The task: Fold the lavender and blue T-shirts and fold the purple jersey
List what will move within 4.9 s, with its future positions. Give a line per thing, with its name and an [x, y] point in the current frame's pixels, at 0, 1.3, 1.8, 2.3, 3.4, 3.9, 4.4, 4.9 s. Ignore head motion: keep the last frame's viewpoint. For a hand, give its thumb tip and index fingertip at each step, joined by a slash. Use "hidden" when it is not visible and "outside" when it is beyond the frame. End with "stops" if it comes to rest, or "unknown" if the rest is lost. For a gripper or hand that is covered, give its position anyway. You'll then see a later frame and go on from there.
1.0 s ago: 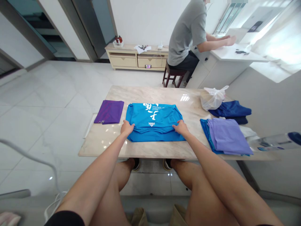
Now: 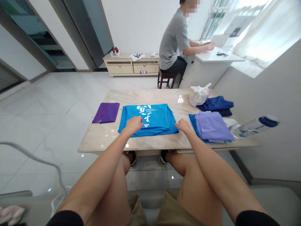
bright blue T-shirt with white print: [149, 119] [152, 128] [145, 127] [141, 126] [136, 130] [143, 115] [151, 122] [153, 130]
left hand: [143, 124]/[142, 123] [168, 151]/[170, 149] [146, 139]/[146, 139] [126, 130]/[122, 134] [130, 124]/[127, 125] [129, 112]/[128, 112] [132, 110]/[128, 112] [135, 128]/[133, 126]

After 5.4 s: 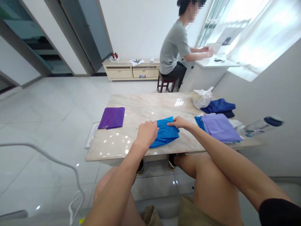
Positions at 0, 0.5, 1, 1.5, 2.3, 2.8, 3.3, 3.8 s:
bright blue T-shirt with white print: [165, 131] [246, 126] [269, 117] [226, 126] stops
purple jersey with pink sleeve: [112, 117] [112, 117] [112, 117] [112, 117] [112, 117] [114, 117] [116, 117] [139, 126]
left hand: [159, 128]/[157, 126] [164, 130]/[162, 128] [166, 129]/[161, 127] [164, 126]/[160, 124] [126, 129]/[122, 123] [124, 131]/[122, 129] [130, 127]/[125, 124] [152, 132]/[152, 132]
right hand: [167, 125]/[174, 125] [255, 113]/[268, 117] [294, 104]/[297, 108] [227, 138]/[226, 137] [158, 138]/[161, 135] [164, 140]/[165, 138] [164, 142]/[164, 139] [168, 140]/[167, 136]

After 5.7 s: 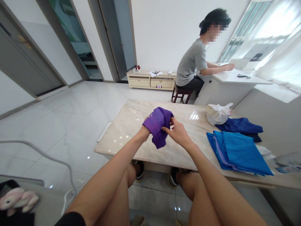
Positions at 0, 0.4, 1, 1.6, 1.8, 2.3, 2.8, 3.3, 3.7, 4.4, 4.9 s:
purple jersey with pink sleeve: [159, 125] [167, 126] [172, 134] [159, 137] [167, 142] [164, 140] [163, 139] [169, 141] [165, 135] [171, 128] [165, 137]
right hand: [162, 127]/[166, 121] [175, 117]/[177, 120] [172, 125]/[168, 124] [176, 122]/[177, 128] [175, 120]/[178, 127] [166, 124]/[167, 128] [165, 131]/[166, 128] [171, 122]/[173, 127] [176, 116]/[175, 122] [194, 111]/[191, 118] [185, 138]/[188, 140]

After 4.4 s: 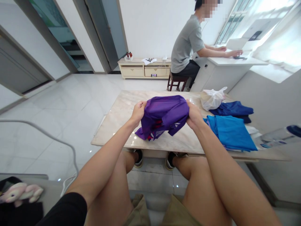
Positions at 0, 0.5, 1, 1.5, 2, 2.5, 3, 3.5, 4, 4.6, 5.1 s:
purple jersey with pink sleeve: [164, 116] [158, 125] [159, 127] [153, 121] [148, 120] [146, 142] [157, 166] [186, 157] [176, 133] [171, 158] [164, 152]
left hand: [148, 100]/[148, 105] [140, 101]/[139, 104] [167, 121]/[166, 110] [157, 98]/[156, 94] [110, 97]/[111, 96] [92, 122]/[88, 122] [104, 175]/[108, 169] [165, 162]/[159, 150] [123, 129]/[127, 126] [140, 164]/[140, 152] [128, 135]/[128, 138]
right hand: [185, 95]/[182, 103] [177, 124]/[181, 125] [168, 114]/[167, 113] [156, 127]/[157, 122] [190, 101]/[193, 101] [226, 125]/[218, 117] [219, 175]/[206, 163] [226, 130]/[217, 140] unknown

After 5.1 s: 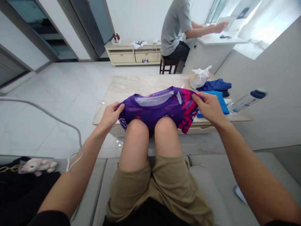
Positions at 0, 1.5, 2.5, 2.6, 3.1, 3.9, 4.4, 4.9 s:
purple jersey with pink sleeve: [155, 111] [150, 106] [151, 103] stops
left hand: [125, 104]/[126, 108] [141, 102]/[140, 98] [141, 91]/[138, 87] [141, 94]/[138, 90] [130, 116]/[135, 117] [126, 152]/[121, 138] [134, 140]/[133, 125] [140, 124]/[142, 126]
right hand: [190, 94]/[190, 102] [158, 98]/[161, 93] [159, 91]/[162, 87] [158, 94]/[161, 90] [169, 115]/[166, 115] [164, 149]/[177, 135] [162, 144]/[175, 131] [180, 142]/[197, 133]

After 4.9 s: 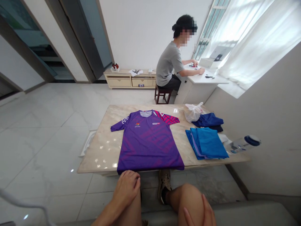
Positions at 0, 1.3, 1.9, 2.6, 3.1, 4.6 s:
left hand: [137, 178]/[140, 180] [143, 180]/[145, 182] [143, 180]/[144, 183] [135, 180]/[137, 184] [133, 181]/[137, 184] [123, 190]/[127, 189]
right hand: [186, 207]/[205, 194] [186, 202]/[201, 185] [187, 203]/[201, 185] [179, 191]/[177, 184] [178, 196]/[172, 188] [176, 191]/[172, 184]

